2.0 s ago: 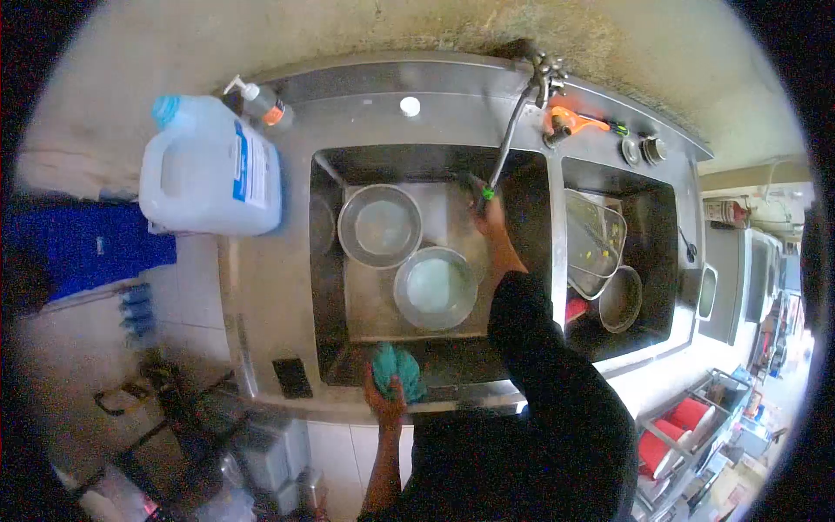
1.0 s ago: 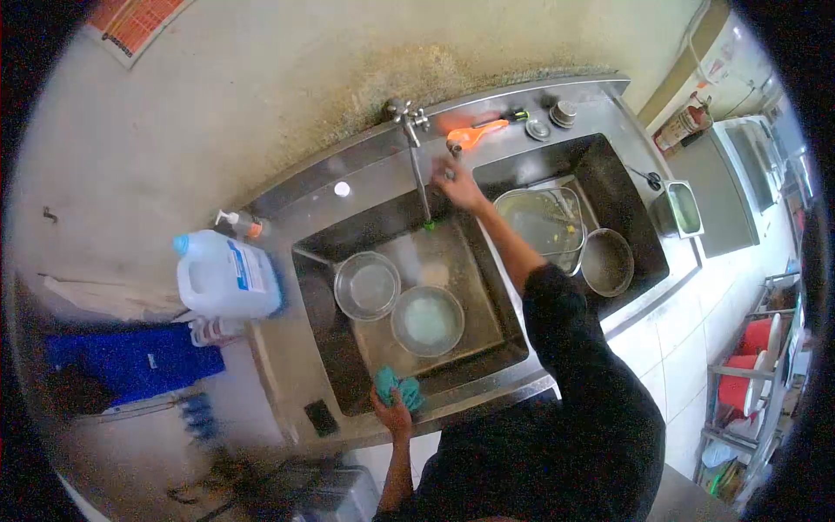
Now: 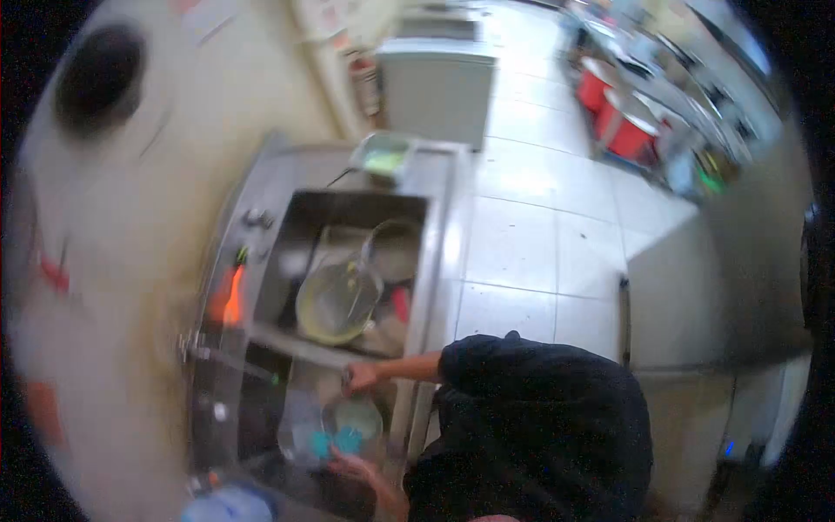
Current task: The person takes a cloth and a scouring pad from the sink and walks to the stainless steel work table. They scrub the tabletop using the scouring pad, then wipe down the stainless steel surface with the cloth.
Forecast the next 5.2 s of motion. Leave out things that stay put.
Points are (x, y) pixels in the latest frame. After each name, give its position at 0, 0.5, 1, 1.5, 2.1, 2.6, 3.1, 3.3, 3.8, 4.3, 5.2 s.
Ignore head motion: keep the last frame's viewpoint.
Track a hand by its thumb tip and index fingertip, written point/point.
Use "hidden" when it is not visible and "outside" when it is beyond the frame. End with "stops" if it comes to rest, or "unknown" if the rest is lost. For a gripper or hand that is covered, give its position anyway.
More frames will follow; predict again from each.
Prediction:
teal cloth: (337, 442) (489, 277) (572, 168) (608, 114) (596, 159) (657, 134) (697, 115) stops
steel wool scouring pad: (347, 378) (565, 245) (649, 318) (631, 274) (680, 173) (705, 168) (724, 156) (722, 142) (706, 124) (703, 113) (697, 113)
left hand: (329, 445)/(329, 458) (486, 272)/(466, 269) (509, 249)/(495, 245) (611, 114)/(606, 108) (603, 160)/(594, 159) (661, 135)/(655, 133) (700, 115)/(694, 111) (700, 117)/(694, 112) (699, 123)/(696, 115) stops
right hand: (344, 394)/(347, 391) (559, 243)/(561, 253) (651, 307)/(651, 317) (635, 263)/(633, 278) (680, 168)/(681, 175) (708, 167)/(707, 169) (724, 153)/(725, 158) (720, 140)/(722, 143) (707, 127)/(706, 124) (704, 114)/(703, 114) (699, 111)/(698, 112)

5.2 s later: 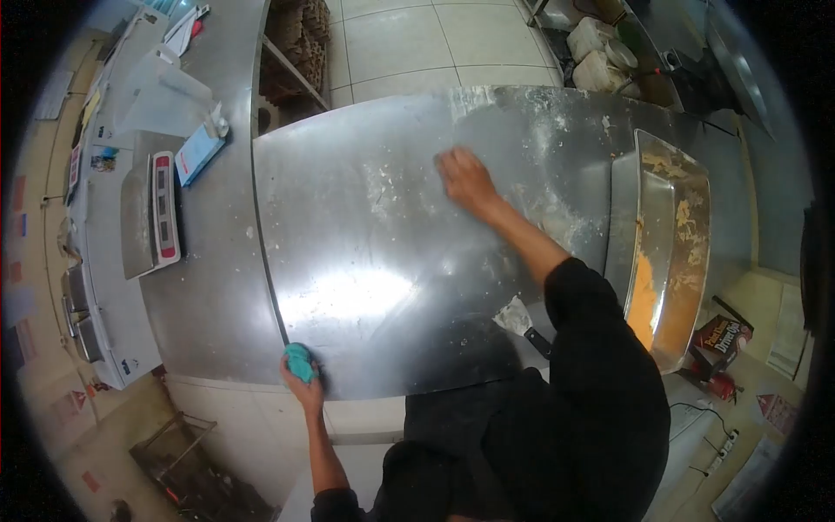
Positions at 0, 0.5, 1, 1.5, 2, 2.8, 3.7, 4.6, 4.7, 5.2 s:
teal cloth: (299, 361) (299, 360) (298, 359) (299, 359) (297, 360) (287, 377) (390, 446) (379, 421) (380, 419) (427, 413)
steel wool scouring pad: (444, 164) (494, 90) (473, 85) (473, 108) (479, 147) (378, 354) (422, 347) (460, 334) stops
black-handled scraper: (524, 328) (524, 328) (524, 328) (524, 328) (524, 328) (524, 328) (524, 328) (528, 333) (528, 331) (700, 318)
left hand: (311, 365)/(287, 355) (313, 365)/(288, 355) (310, 361)/(285, 354) (309, 363)/(286, 353) (308, 361)/(284, 354) (296, 380)/(280, 370) (391, 442)/(384, 436) (382, 418)/(380, 413) (384, 419)/(381, 412) (431, 412)/(421, 405)
right hand: (459, 146)/(460, 142) (488, 90)/(489, 92) (467, 80)/(470, 75) (463, 105)/(468, 104) (469, 146)/(472, 144) (381, 373)/(377, 371) (416, 369)/(418, 360) (528, 367)/(543, 353) (533, 368)/(546, 353) (694, 348)/(699, 336)

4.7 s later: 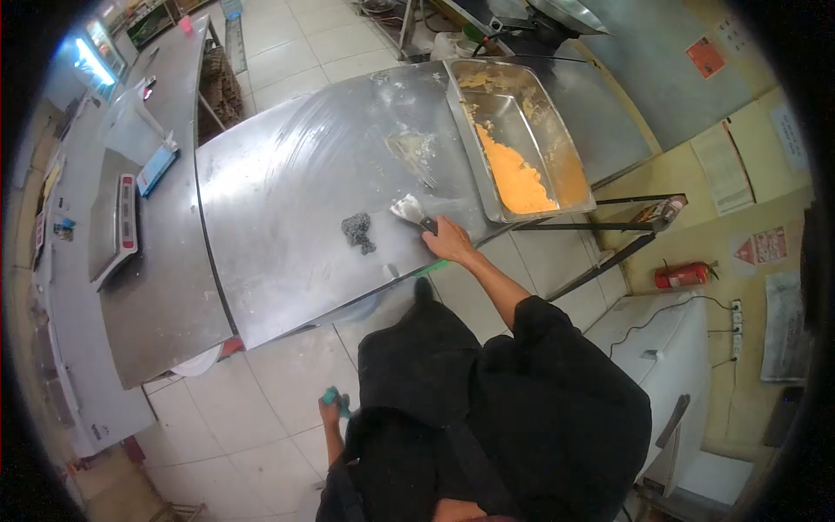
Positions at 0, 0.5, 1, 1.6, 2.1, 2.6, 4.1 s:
teal cloth: (335, 401) (374, 364) (433, 287) (491, 217) (474, 235) (433, 258) (314, 322)
black-handled scraper: (416, 215) (567, 142) (575, 133) (574, 130) (619, 137) (586, 160) hidden
steel tray with orange food: (518, 140) (518, 140) (506, 144) (519, 140) (564, 137) stops
metal fork: hidden (421, 168) (421, 168) (421, 168) (421, 168) (421, 168) (424, 204)
left hand: (339, 398)/(335, 392) (376, 361)/(365, 358) (439, 287)/(425, 265) (503, 214)/(489, 195) (483, 232)/(471, 215) (431, 252)/(417, 241) (303, 320)/(301, 306)
right hand: (429, 234)/(439, 224) (573, 158)/(575, 152) (569, 147)/(570, 146) (570, 148)/(577, 142) (614, 151)/(617, 151) (591, 166)/(598, 162) (451, 218)/(454, 226)

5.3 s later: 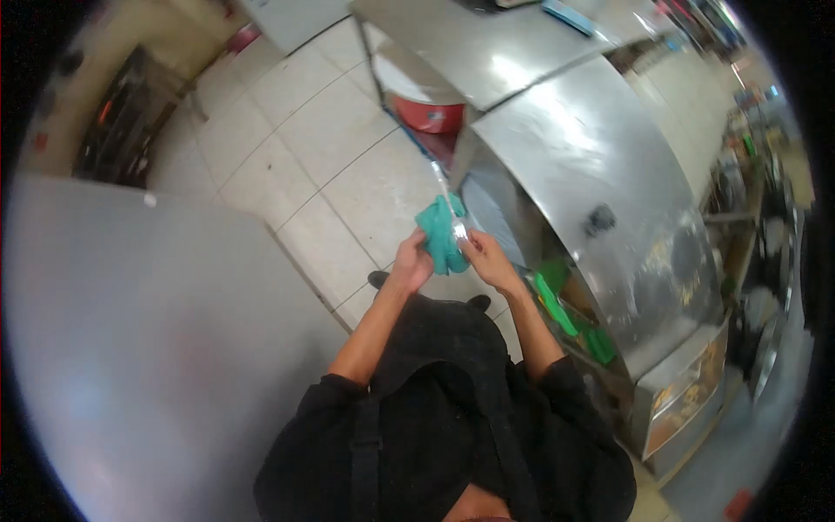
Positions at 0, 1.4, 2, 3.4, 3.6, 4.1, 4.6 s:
teal cloth: (442, 234) (180, 105) (141, 139) (125, 197) (120, 204) (110, 198) (100, 216)
metal fork: (450, 205) (183, 91) (168, 73) (89, 145) (87, 153) (111, 158) (111, 157)
left hand: (420, 224)/(439, 218) (174, 100)/(176, 105) (135, 137)/(138, 142) (123, 196)/(123, 205) (118, 204)/(118, 212) (108, 207)/(109, 215) (97, 219)/(97, 227)
right hand: (460, 242)/(463, 251) (192, 92)/(198, 91) (178, 72)/(181, 72) (93, 143)/(94, 143) (92, 154)/(92, 154) (114, 158)/(114, 159) (108, 151)/(109, 151)

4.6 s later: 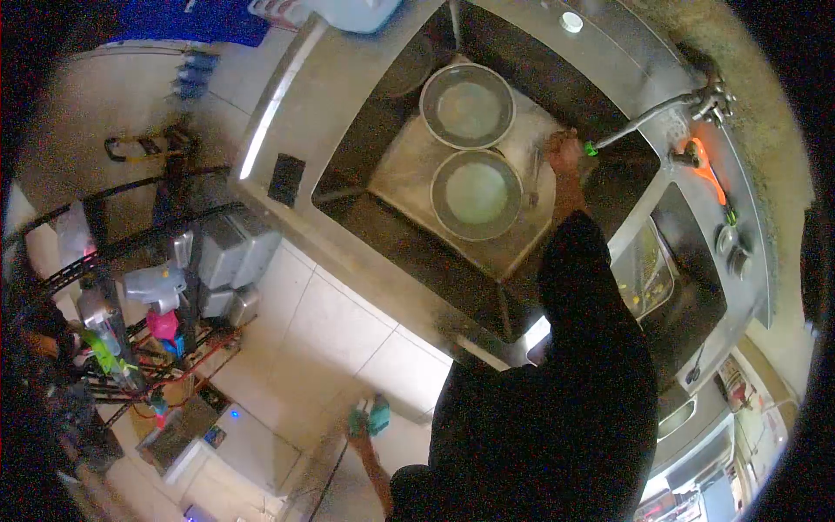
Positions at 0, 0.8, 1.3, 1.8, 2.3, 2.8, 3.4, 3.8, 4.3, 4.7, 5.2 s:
teal cloth: (372, 416) (402, 456) (570, 444) (581, 433) (576, 473) (542, 501) outside outside outside outside outside
left hand: (363, 420)/(350, 417) (408, 452)/(395, 451) (563, 446)/(571, 446) (579, 437)/(587, 433) (574, 475)/(581, 471) (540, 503)/(543, 501) outside outside outside outside outside
right hand: (560, 132)/(557, 135) (459, 211)/(462, 202) (365, 425)/(359, 423) (439, 452)/(439, 451) outside outside outside outside outside outside outside

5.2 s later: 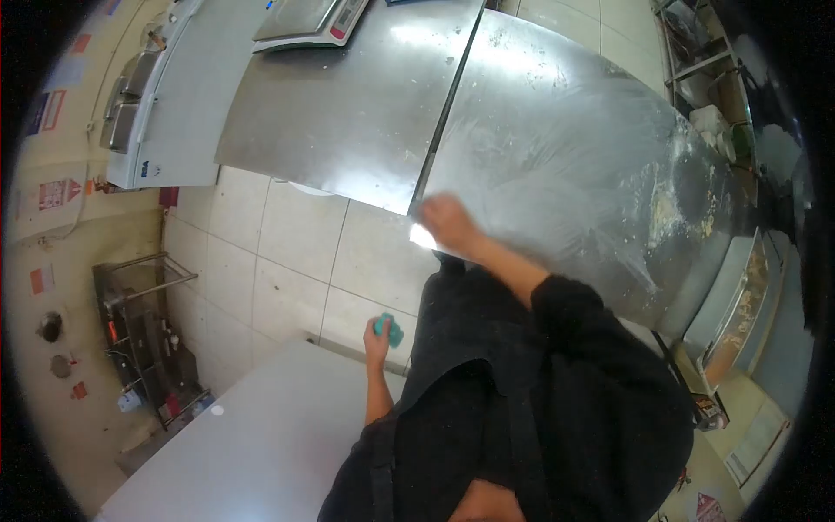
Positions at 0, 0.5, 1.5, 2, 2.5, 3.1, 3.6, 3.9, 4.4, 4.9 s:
teal cloth: (389, 329) (375, 321) (370, 298) (388, 315) (389, 327) (410, 280) (416, 282) (431, 279) (429, 288) (449, 288)
steel wool scouring pad: (425, 211) (452, 218) (545, 259) (554, 261) (519, 240) (620, 254) (661, 244) (594, 228) (622, 227) (648, 214)
left hand: (388, 319)/(386, 320) (371, 307)/(370, 309) (374, 284)/(369, 285) (393, 306)/(387, 303) (402, 320)/(391, 315) (416, 270)/(413, 267) (420, 271)/(417, 269) (437, 268)/(436, 264) (436, 279)/(431, 278) (453, 273)/(448, 274)
right hand: (423, 220)/(424, 211) (447, 219)/(449, 212) (539, 260)/(543, 256) (557, 273)/(562, 268) (527, 255)/(532, 247) (626, 253)/(623, 255) (663, 235)/(662, 240) (602, 225)/(606, 225) (635, 227)/(640, 227) (655, 214)/(660, 214)

